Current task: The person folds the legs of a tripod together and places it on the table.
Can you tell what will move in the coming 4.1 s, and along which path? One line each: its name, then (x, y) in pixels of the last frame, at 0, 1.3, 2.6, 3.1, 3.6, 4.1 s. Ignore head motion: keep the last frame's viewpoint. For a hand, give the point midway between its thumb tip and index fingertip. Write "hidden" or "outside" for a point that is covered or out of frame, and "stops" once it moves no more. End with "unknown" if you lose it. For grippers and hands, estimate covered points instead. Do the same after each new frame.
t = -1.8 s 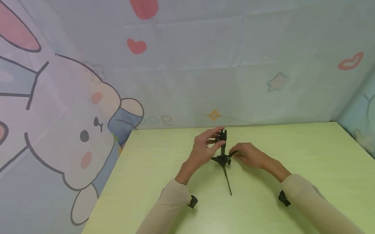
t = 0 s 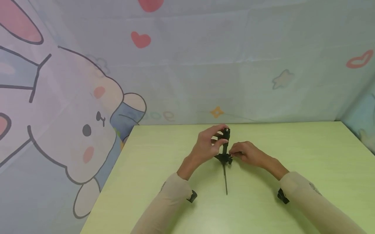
right hand: (227, 153) (227, 153) (225, 144) (225, 142) (225, 145) (225, 147)

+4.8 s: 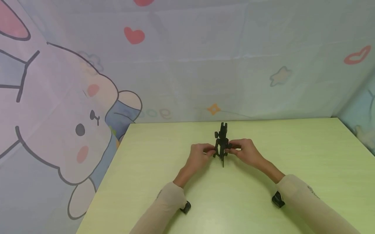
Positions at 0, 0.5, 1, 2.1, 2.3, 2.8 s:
left hand: (213, 148) (216, 148) (215, 150) (215, 151) (214, 153) (217, 156)

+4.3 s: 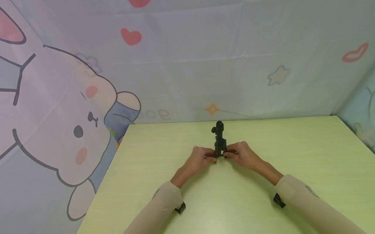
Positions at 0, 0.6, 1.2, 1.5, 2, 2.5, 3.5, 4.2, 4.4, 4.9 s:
left hand: (214, 156) (216, 156) (218, 154) (218, 153) (216, 154) (216, 148) (218, 151) (219, 153) (219, 153) (216, 134)

